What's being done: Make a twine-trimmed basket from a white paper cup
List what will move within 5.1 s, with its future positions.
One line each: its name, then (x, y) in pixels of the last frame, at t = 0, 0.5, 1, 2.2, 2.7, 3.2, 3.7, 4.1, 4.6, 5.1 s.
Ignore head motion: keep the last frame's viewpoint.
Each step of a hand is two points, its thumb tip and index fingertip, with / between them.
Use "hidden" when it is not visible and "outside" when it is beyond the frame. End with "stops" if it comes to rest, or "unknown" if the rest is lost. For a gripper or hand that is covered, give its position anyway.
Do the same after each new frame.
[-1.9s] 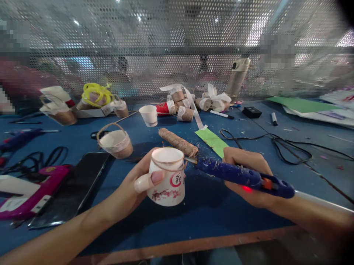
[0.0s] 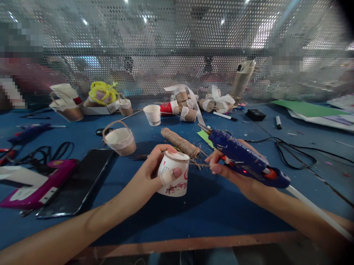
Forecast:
white printed paper cup: (174, 174) (174, 177) (177, 181) (182, 184) (184, 184) (189, 184) (191, 176) (180, 171) (176, 171) (177, 174)
blue hot glue gun: (245, 158) (234, 156) (232, 155) (227, 155) (226, 155) (231, 159) (239, 142) (252, 155) (250, 166) (247, 174)
roll of jute twine: (180, 142) (180, 142) (180, 142) (180, 142) (180, 142) (180, 142) (180, 139) (165, 144) (169, 141) (183, 145)
left hand: (183, 167)/(176, 155) (180, 168)/(175, 157) (182, 172)/(178, 158) (183, 179)/(184, 161) (185, 175)/(191, 157) (196, 187)/(193, 159) (193, 180)/(200, 156) (177, 169)/(190, 147) (171, 168)/(185, 151) (171, 171)/(184, 151)
right hand: (209, 168)/(217, 163) (206, 168)/(215, 163) (205, 167)/(214, 162) (203, 171)/(214, 163) (203, 171)/(213, 162) (209, 170)/(211, 163) (216, 150)/(220, 148) (222, 171)/(229, 161) (224, 180)/(237, 175) (226, 177)/(241, 180)

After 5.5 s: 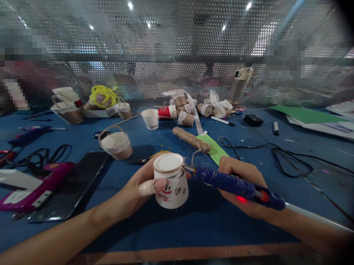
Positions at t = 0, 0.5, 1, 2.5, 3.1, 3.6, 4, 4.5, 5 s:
white printed paper cup: (170, 181) (171, 179) (172, 178) (170, 177) (168, 181) (168, 182) (167, 182) (174, 177) (177, 178)
blue hot glue gun: (237, 186) (235, 192) (235, 192) (233, 184) (234, 184) (235, 181) (236, 184) (228, 180) (221, 185)
roll of jute twine: (191, 140) (189, 142) (184, 146) stops
left hand: (165, 181)/(177, 160) (171, 181)/(179, 164) (176, 179)/(181, 163) (177, 181)/(179, 163) (168, 178)/(178, 164) (164, 178)/(179, 167) (164, 178)/(179, 166) (179, 173)/(183, 163) (190, 178)/(186, 161)
right hand: (216, 186)/(231, 188) (218, 189)/(232, 190) (221, 188)/(234, 189) (217, 183)/(235, 185) (217, 184)/(235, 186) (219, 182)/(235, 186) (220, 184)/(236, 187) (200, 192)/(208, 179) (195, 199)/(202, 180)

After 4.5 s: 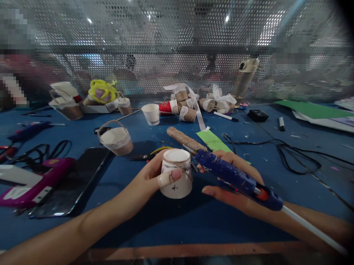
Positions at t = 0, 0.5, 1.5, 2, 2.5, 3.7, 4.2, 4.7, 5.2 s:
white printed paper cup: (176, 174) (180, 174) (182, 180) (184, 184) (184, 184) (184, 187) (184, 187) (182, 189) (180, 185)
blue hot glue gun: (235, 177) (227, 182) (239, 171) (237, 170) (233, 166) (232, 167) (231, 165) (227, 165) (228, 164)
left hand: (181, 169)/(185, 159) (194, 175)/(189, 157) (194, 179)/(189, 157) (193, 185)/(192, 160) (195, 184)/(192, 160) (189, 188)/(195, 161) (187, 187)/(195, 159) (190, 188)/(194, 158) (186, 184)/(190, 162)
right hand: (204, 189)/(213, 176) (199, 196)/(206, 176) (207, 175)/(212, 173) (207, 175)/(216, 175) (208, 173)/(215, 172) (209, 172)/(216, 173) (208, 172)/(213, 171) (205, 171)/(211, 170) (205, 172)/(212, 170)

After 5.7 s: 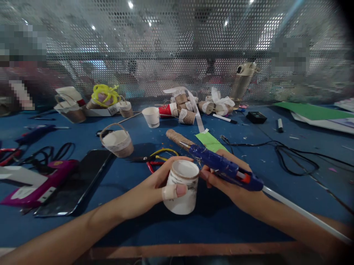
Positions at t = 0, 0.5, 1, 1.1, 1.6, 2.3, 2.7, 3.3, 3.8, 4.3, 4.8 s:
white printed paper cup: (181, 187) (170, 196) (167, 179) (167, 177) (164, 174) (167, 173) (169, 176) stops
blue hot glue gun: (224, 166) (222, 158) (272, 179) (254, 187) (242, 180) (241, 175) (241, 182) (240, 188) (238, 188) (238, 187) (236, 182)
roll of jute twine: (183, 142) (183, 142) (181, 150) stops
left hand: (185, 189)/(191, 164) (163, 197)/(188, 164) (166, 172)/(180, 162) (165, 171)/(179, 161) (160, 163)/(181, 167) (165, 176)/(178, 156) (167, 182)/(178, 160) (176, 185)/(178, 160) (179, 185)/(173, 157) (177, 185)/(177, 161) (174, 186)/(177, 160)
right hand: (202, 174)/(210, 174) (201, 166)/(208, 164) (218, 185)/(235, 180) (215, 195)/(231, 189) (213, 185)/(221, 184) (216, 178)/(229, 183) (220, 182)/(235, 187) (220, 184)/(238, 188) (219, 185)/(236, 188) (219, 186)/(237, 188) (221, 182)/(237, 185)

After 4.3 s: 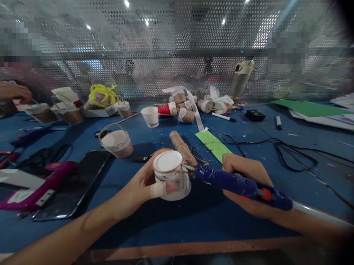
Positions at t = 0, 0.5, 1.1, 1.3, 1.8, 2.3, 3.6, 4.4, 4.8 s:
white printed paper cup: (171, 175) (170, 177) (170, 179) (171, 179) (171, 176) (180, 176) (183, 179) (185, 180) (185, 185)
blue hot glue gun: (240, 184) (238, 179) (239, 181) (241, 185) (246, 174) (230, 174) (232, 163) stops
left hand: (179, 184)/(178, 160) (176, 185)/(178, 159) (172, 185)/(177, 157) (174, 185)/(179, 160) (176, 182)/(181, 161) (191, 183)/(184, 161) (197, 187)/(187, 163) (197, 190)/(188, 165) (195, 189)/(194, 166)
right hand: (221, 184)/(239, 186) (223, 180)/(239, 182) (223, 181)/(240, 184) (220, 185)/(240, 187) (222, 175)/(234, 181) (203, 188)/(208, 176) (204, 173)/(211, 170) stops

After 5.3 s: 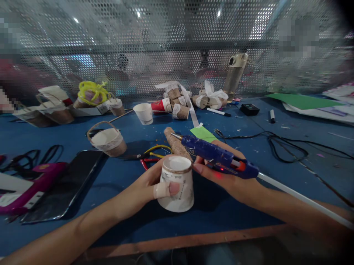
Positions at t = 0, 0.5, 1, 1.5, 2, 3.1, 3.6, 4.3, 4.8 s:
white printed paper cup: (176, 184) (178, 188) (180, 189) (181, 189) (177, 185) (167, 179) (161, 174) (159, 174) (160, 169)
blue hot glue gun: (218, 155) (221, 154) (219, 168) (222, 172) (226, 165) (229, 161) (233, 172) (233, 176) (233, 177)
left hand: (182, 184)/(188, 164) (184, 185)/(190, 166) (189, 188)/(194, 158) (191, 188)/(197, 162) (185, 183)/(191, 163) (165, 164)/(181, 160) (162, 166)/(173, 157) (160, 169)/(170, 155) (157, 168)/(166, 150)
right hand: (195, 167)/(203, 166) (197, 165)/(200, 156) (195, 182)/(198, 170) (197, 180)/(202, 174) (197, 172)/(199, 161) (203, 169)/(210, 165) (209, 174)/(222, 176) (212, 179)/(226, 179) (213, 178)/(230, 179)

